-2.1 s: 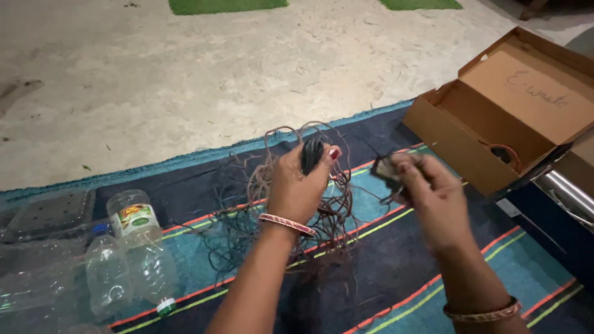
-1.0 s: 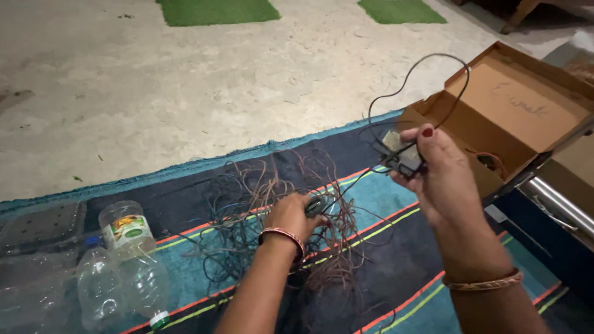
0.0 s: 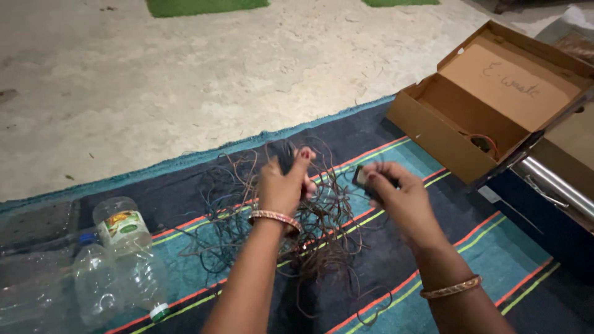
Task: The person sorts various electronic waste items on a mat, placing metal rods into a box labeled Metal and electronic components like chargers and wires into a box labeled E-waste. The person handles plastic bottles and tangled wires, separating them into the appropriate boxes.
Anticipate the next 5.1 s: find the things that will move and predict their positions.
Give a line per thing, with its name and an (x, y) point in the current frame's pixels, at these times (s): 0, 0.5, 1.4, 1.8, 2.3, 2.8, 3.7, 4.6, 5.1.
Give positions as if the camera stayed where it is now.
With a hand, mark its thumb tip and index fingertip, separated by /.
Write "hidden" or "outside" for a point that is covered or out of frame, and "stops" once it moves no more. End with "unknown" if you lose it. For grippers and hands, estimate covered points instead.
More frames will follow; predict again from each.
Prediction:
black power adapter with bundled cord: (369, 182) (397, 189) outside outside (561, 273) outside outside outside (553, 296)
left hand: (308, 148)/(313, 157) (313, 159)/(316, 164) (456, 162)/(451, 186) (486, 241)/(476, 224) (501, 203)/(495, 194) (530, 229)/(519, 224) (547, 220)/(535, 227) (530, 226)/(518, 221) (524, 204)/(514, 197)
right hand: (372, 175)/(367, 173) (396, 185)/(396, 169) outside (582, 236)/outside outside/(543, 233) outside outside outside outside/(538, 260)

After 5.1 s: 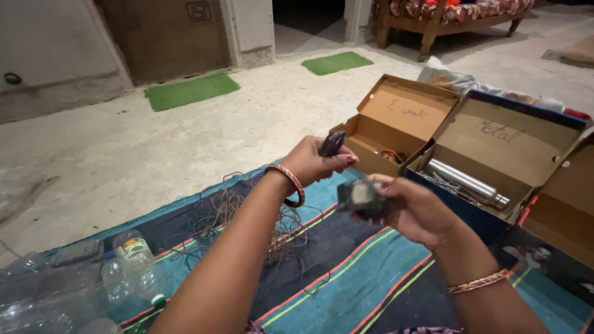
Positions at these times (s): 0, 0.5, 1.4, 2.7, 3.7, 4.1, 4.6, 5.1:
black power adapter with bundled cord: (362, 198) (391, 150) (382, 142) (398, 124) (380, 146) stops
long brown wire: (286, 246) (286, 246) (286, 246) (286, 246) (286, 246) (286, 246) (282, 193) (328, 206)
tangle of dark wires: (213, 223) (213, 223) (213, 223) (213, 223) (213, 223) (213, 223) (241, 225) (256, 226)
left hand: (351, 160)/(353, 161) (351, 157)/(353, 163) (386, 123)/(391, 130) (326, 197)/(323, 177) (321, 185)/(319, 174) (266, 204)/(264, 183) (289, 167)/(289, 151) (244, 193)/(241, 184)
right hand: (384, 186)/(357, 184) (397, 146)/(396, 144) (376, 146)/(394, 117) (392, 130)/(398, 117) (356, 150)/(354, 145) (327, 165)/(326, 160) (287, 194)/(285, 181) (347, 198)/(343, 190)

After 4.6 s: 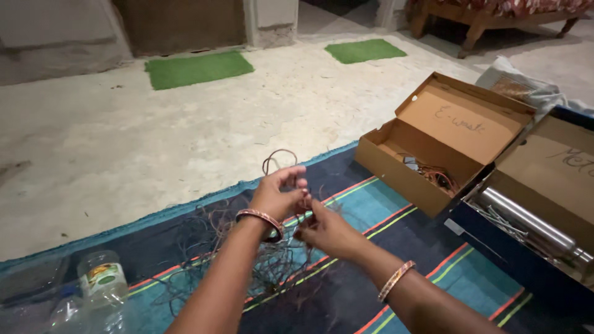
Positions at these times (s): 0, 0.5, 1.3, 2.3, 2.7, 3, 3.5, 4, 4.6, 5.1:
short white cable: (288, 226) (288, 226) (288, 226) (325, 179) (280, 258) (287, 267) (297, 230) (290, 260) (282, 251) (306, 229)
long brown wire: (295, 269) (356, 260) (338, 275) (361, 265) stops
tangle of dark wires: (237, 250) (253, 250) (247, 255) (235, 259) (228, 254) (233, 245) (246, 238) (237, 241) stops
left hand: (302, 193)/(305, 171) (243, 218)/(241, 205) (251, 233)/(244, 220) (262, 264)/(258, 242) (253, 232)/(255, 228) (252, 228)/(249, 210) (274, 265)/(272, 253) (250, 260)/(252, 248) (241, 253)/(243, 251) (295, 214)/(292, 198)
right hand: (297, 231)/(296, 211) (368, 232)/(363, 220) (333, 199)/(328, 196) (329, 182)/(321, 188) (279, 255)/(282, 244) (285, 257)/(289, 247) (302, 228)/(305, 223) (291, 260)/(293, 258) (287, 258)/(294, 255) (310, 236)/(310, 237)

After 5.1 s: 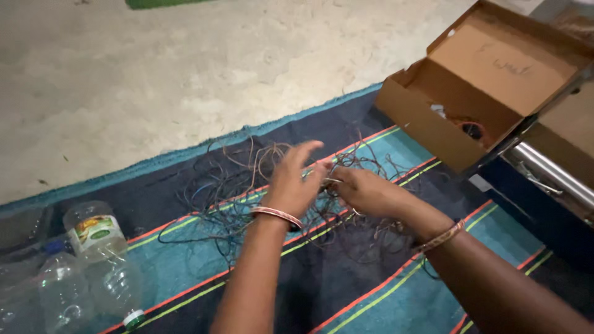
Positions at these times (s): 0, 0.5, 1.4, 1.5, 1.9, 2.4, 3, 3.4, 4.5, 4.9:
short white cable: (332, 182) (375, 140) (527, 61) (500, 94) hidden hidden hidden hidden hidden hidden
long brown wire: (376, 232) (376, 232) (376, 232) (376, 232) (376, 232) (388, 210) (398, 203) (411, 217) (470, 258) (535, 322)
left hand: (321, 164)/(316, 145) (361, 141)/(367, 151) (399, 132)/(401, 124) (395, 134)/(396, 126) (381, 141)/(383, 132) (296, 192)/(297, 155) (234, 187)/(229, 170) (273, 219)/(257, 184) (428, 85)/(439, 84) outside
right hand: (336, 189)/(335, 190) (377, 147)/(367, 141) (525, 60)/(523, 58) (497, 98)/(516, 68) (440, 131)/(437, 121) (396, 199)/(390, 192) (356, 223)/(345, 190) (383, 181)/(383, 183) (490, 188)/(494, 143) (485, 156)/(481, 138)

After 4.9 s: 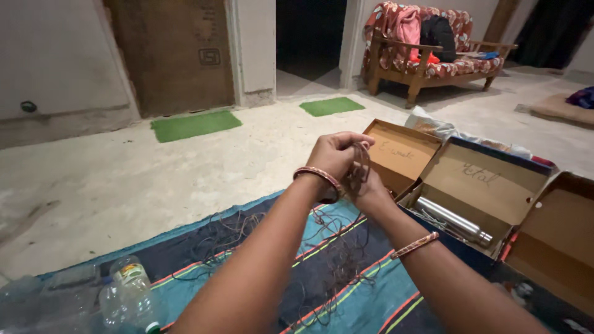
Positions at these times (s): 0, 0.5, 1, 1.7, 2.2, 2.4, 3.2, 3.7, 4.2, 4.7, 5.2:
long brown wire: (348, 232) (415, 251) (416, 241) (386, 236) (362, 212) (358, 204) (360, 209) (376, 208) (375, 218) (348, 216) (367, 229)
left hand: (362, 149)/(370, 143) (361, 218)/(341, 175) (354, 236)/(352, 230) (339, 238)/(338, 232) (353, 214)/(354, 215) (357, 225)/(358, 223) (343, 239)/(345, 215) (337, 247)/(339, 244) (319, 235)/(319, 228) (319, 225)/(317, 224) (293, 257)/(295, 241)
right hand: (341, 182)/(339, 176) (385, 170)/(370, 174) (425, 167)/(416, 177) (407, 207)/(399, 215) (344, 246)/(352, 226) (345, 243)/(346, 228) (364, 233)/(363, 230) (414, 217)/(411, 217) (428, 221)/(431, 222) (364, 268)/(372, 247) (389, 232)/(390, 237)

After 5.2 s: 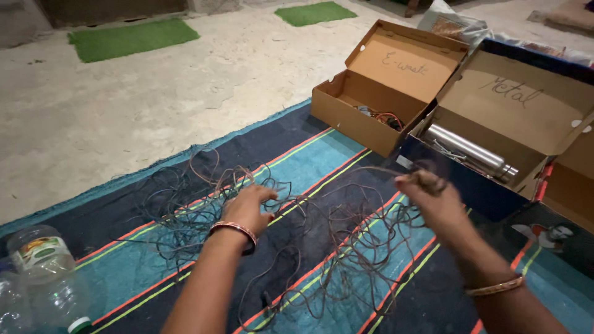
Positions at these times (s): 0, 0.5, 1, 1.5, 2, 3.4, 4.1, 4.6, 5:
long brown wire: (390, 213) (420, 212) (382, 228) (402, 215) (404, 208) (390, 222) (398, 217) (417, 206) (398, 220)
left hand: (272, 217)/(274, 198) (268, 214)/(261, 188) (327, 197)/(317, 142) (340, 207)/(338, 193) (346, 222)/(341, 218) (346, 193)/(339, 199) (336, 213)/(325, 214) (344, 214)/(346, 210) (340, 197)/(344, 195)
right hand: (399, 182)/(398, 187) (441, 185)/(447, 194) (384, 215)/(391, 210) (406, 187)/(399, 190) (401, 181)/(398, 178) (383, 208)/(395, 193) (404, 187)/(400, 181) (420, 176)/(421, 183) (407, 191)/(389, 190)

